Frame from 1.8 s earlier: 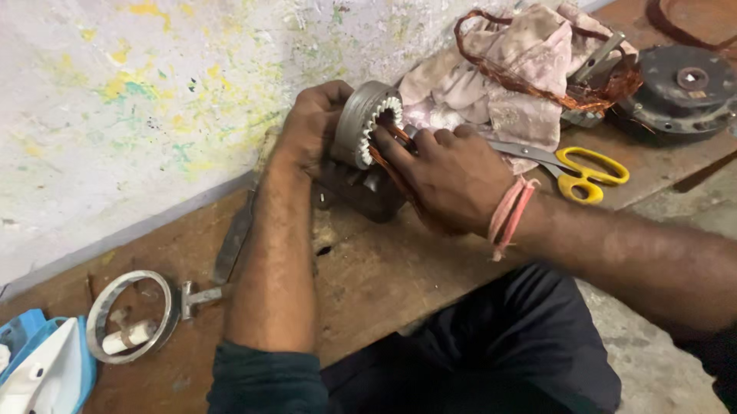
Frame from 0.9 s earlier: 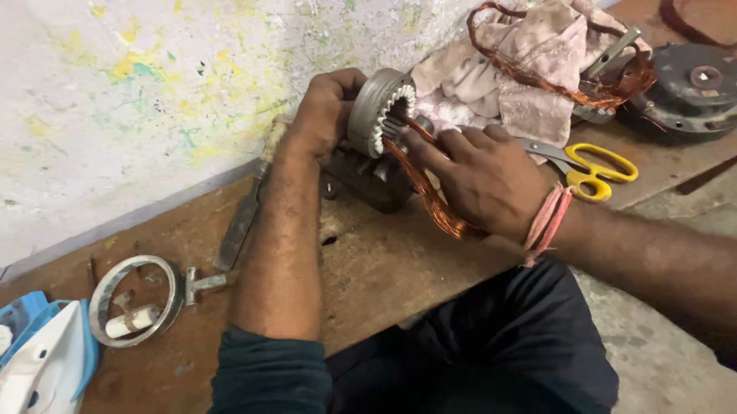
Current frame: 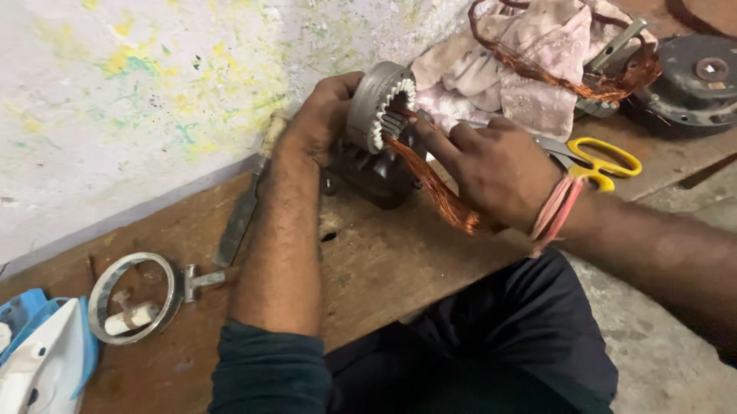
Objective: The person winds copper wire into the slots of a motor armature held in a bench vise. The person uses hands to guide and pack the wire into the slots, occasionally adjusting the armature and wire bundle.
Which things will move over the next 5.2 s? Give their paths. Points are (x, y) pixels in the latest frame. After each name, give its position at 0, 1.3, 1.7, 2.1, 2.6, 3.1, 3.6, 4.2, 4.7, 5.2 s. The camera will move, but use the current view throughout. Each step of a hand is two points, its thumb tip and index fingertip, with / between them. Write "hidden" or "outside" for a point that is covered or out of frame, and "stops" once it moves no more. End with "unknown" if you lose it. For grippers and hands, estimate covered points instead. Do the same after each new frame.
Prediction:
copper wire coil: (438, 189) (422, 204) (432, 198) (428, 195) (435, 197) (435, 191) (438, 183) stops
left hand: (379, 107)/(387, 93) (369, 99)/(380, 95) (377, 107)/(379, 95) (378, 107)/(375, 89) (377, 111)/(379, 92) (383, 112)/(384, 89) (376, 109)/(380, 86) (370, 102)/(381, 92) (372, 99)/(379, 94) (362, 89)/(380, 89)
right hand: (459, 192)/(422, 118) (403, 156)/(407, 123) (427, 178)/(416, 121) (435, 178)/(420, 125) (419, 135)/(435, 115) (421, 122)/(420, 114) (430, 136)/(416, 114) (458, 151)/(454, 140) (466, 152)/(469, 135) (427, 124)/(427, 112)

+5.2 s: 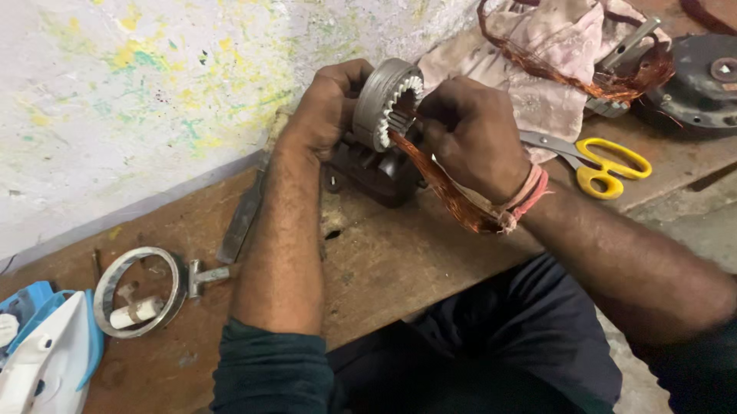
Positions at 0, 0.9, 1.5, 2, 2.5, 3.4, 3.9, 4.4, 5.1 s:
copper wire coil: (442, 186) (438, 186) (436, 179) (446, 182) (448, 180) (431, 179) (424, 184) (426, 176) (428, 173)
left hand: (363, 87)/(382, 88) (379, 109)/(386, 96) (377, 107)/(378, 90) (376, 106)/(387, 88) (361, 109)/(385, 89) (371, 103)/(379, 95) (373, 96)/(366, 96) (362, 102)/(376, 95) (366, 99)/(373, 100)
right hand: (429, 124)/(429, 112) (424, 127)/(421, 119) (429, 134)/(422, 119) (424, 132)/(423, 116) (442, 127)/(429, 120) (465, 171)/(432, 117) (424, 152)/(411, 119) (450, 157)/(406, 114) (469, 149)/(430, 124)

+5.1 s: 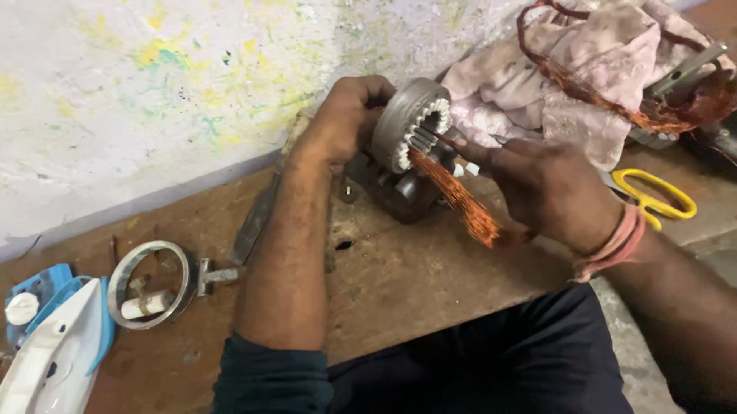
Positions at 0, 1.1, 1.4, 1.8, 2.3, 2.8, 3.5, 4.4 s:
copper wire coil: (456, 195) (444, 174) (437, 139) (433, 140) (431, 151) (477, 158) (501, 177) (460, 138)
left hand: (399, 109)/(405, 110) (374, 154)/(393, 112) (379, 146)/(385, 110) (378, 133)/(390, 109) (367, 137)/(385, 107) (379, 139)/(397, 124) (388, 131)/(401, 115) (388, 135)/(398, 111)
right hand: (504, 174)/(464, 145) (421, 187)/(425, 145) (445, 147)/(439, 135) (440, 152)/(434, 129) (446, 160)/(425, 142) (499, 194)/(479, 165) (554, 233)/(555, 208) (453, 190)/(447, 133)

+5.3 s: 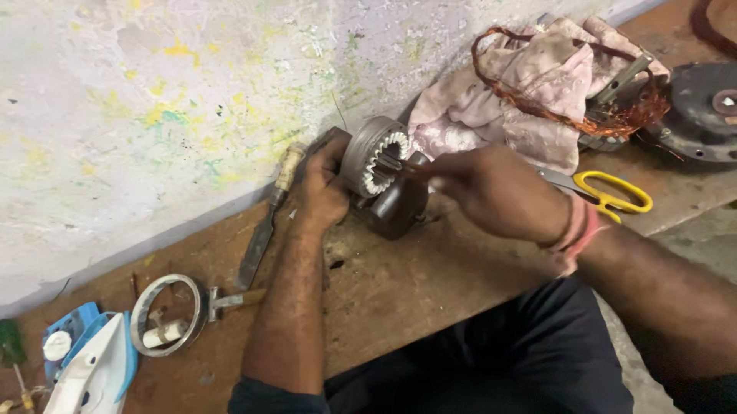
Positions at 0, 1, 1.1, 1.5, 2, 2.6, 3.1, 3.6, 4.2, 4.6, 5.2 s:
copper wire coil: (412, 170) (426, 173) (426, 176) (426, 176) (489, 193) (452, 181) (454, 181) (457, 178) (457, 175) (450, 174) (452, 181)
right hand: (433, 185)/(419, 174) (440, 184)/(431, 178) (441, 194)/(429, 177) (435, 205)/(422, 176) (406, 210)/(375, 170) (441, 226)/(400, 180) (429, 222)/(399, 176) (428, 222)/(403, 188) (421, 210)/(387, 169) (428, 214)/(391, 170) (428, 226)/(400, 189)

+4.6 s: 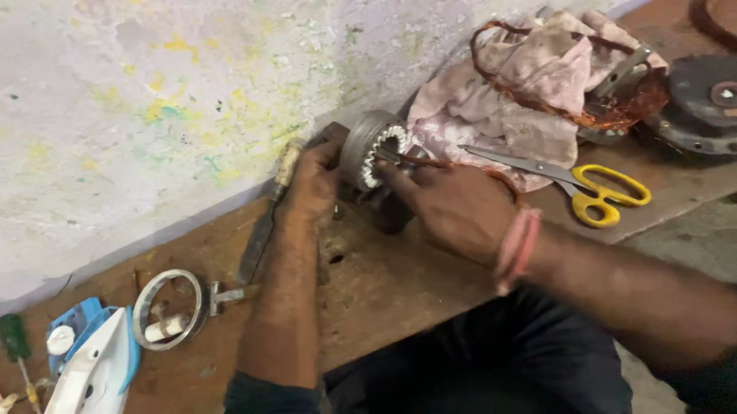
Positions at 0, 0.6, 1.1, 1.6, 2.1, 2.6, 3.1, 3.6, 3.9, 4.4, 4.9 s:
copper wire coil: (447, 166) (449, 173) (447, 169) (402, 175) (415, 169) (451, 169) (484, 172) (492, 181) (418, 163) (447, 167) (464, 166)
left hand: (356, 162)/(362, 152) (358, 158)/(363, 149) (355, 163)/(365, 144) (359, 166)/(368, 137) (355, 162)/(364, 143) (360, 161)/(362, 143) (360, 161)/(362, 139) (350, 166)/(357, 143) (356, 159)/(358, 144) (353, 203)/(364, 150) (363, 202)/(373, 158)
right hand: (425, 205)/(389, 162) (425, 217)/(397, 181) (413, 212)/(398, 183) (404, 187)/(411, 179) (424, 192)/(420, 189) (408, 203)/(394, 160) (387, 179)/(380, 157) (404, 185)/(380, 162) (412, 189)/(393, 167) (413, 194)/(400, 171) (395, 178)/(409, 175)

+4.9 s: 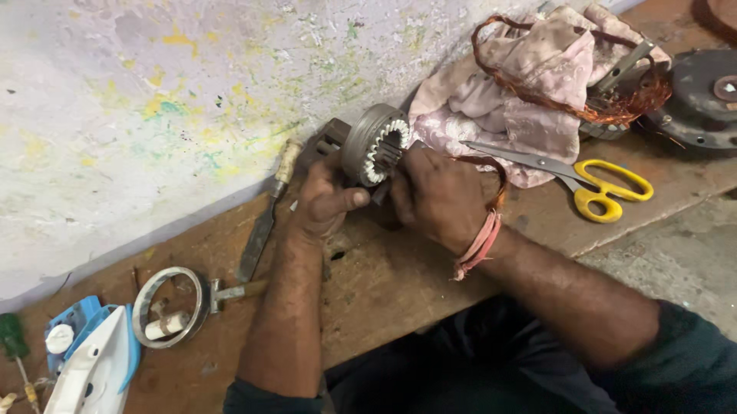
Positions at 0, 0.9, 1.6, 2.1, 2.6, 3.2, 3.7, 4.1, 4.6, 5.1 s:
copper wire coil: (465, 161) (454, 164) (456, 157) (445, 164) (445, 193) (458, 200) (455, 201) (452, 200) (450, 202) (454, 197)
left hand: (364, 198)/(374, 153) (376, 193)/(379, 148) (379, 197)/(358, 124) (375, 199)/(361, 142) (379, 196)/(360, 140) (379, 195)/(347, 128) (377, 194)/(351, 140) (374, 193)/(343, 133) (374, 192)/(362, 143) (232, 132)/(240, 100)
right hand: (396, 173)/(410, 170) (417, 212)/(396, 161) (417, 203)/(403, 169) (414, 214)/(412, 190) (463, 246)/(457, 226) (483, 256)/(485, 238) (484, 256)/(487, 244) (472, 254)/(479, 244) (467, 260)/(480, 256) (478, 262)/(482, 237)

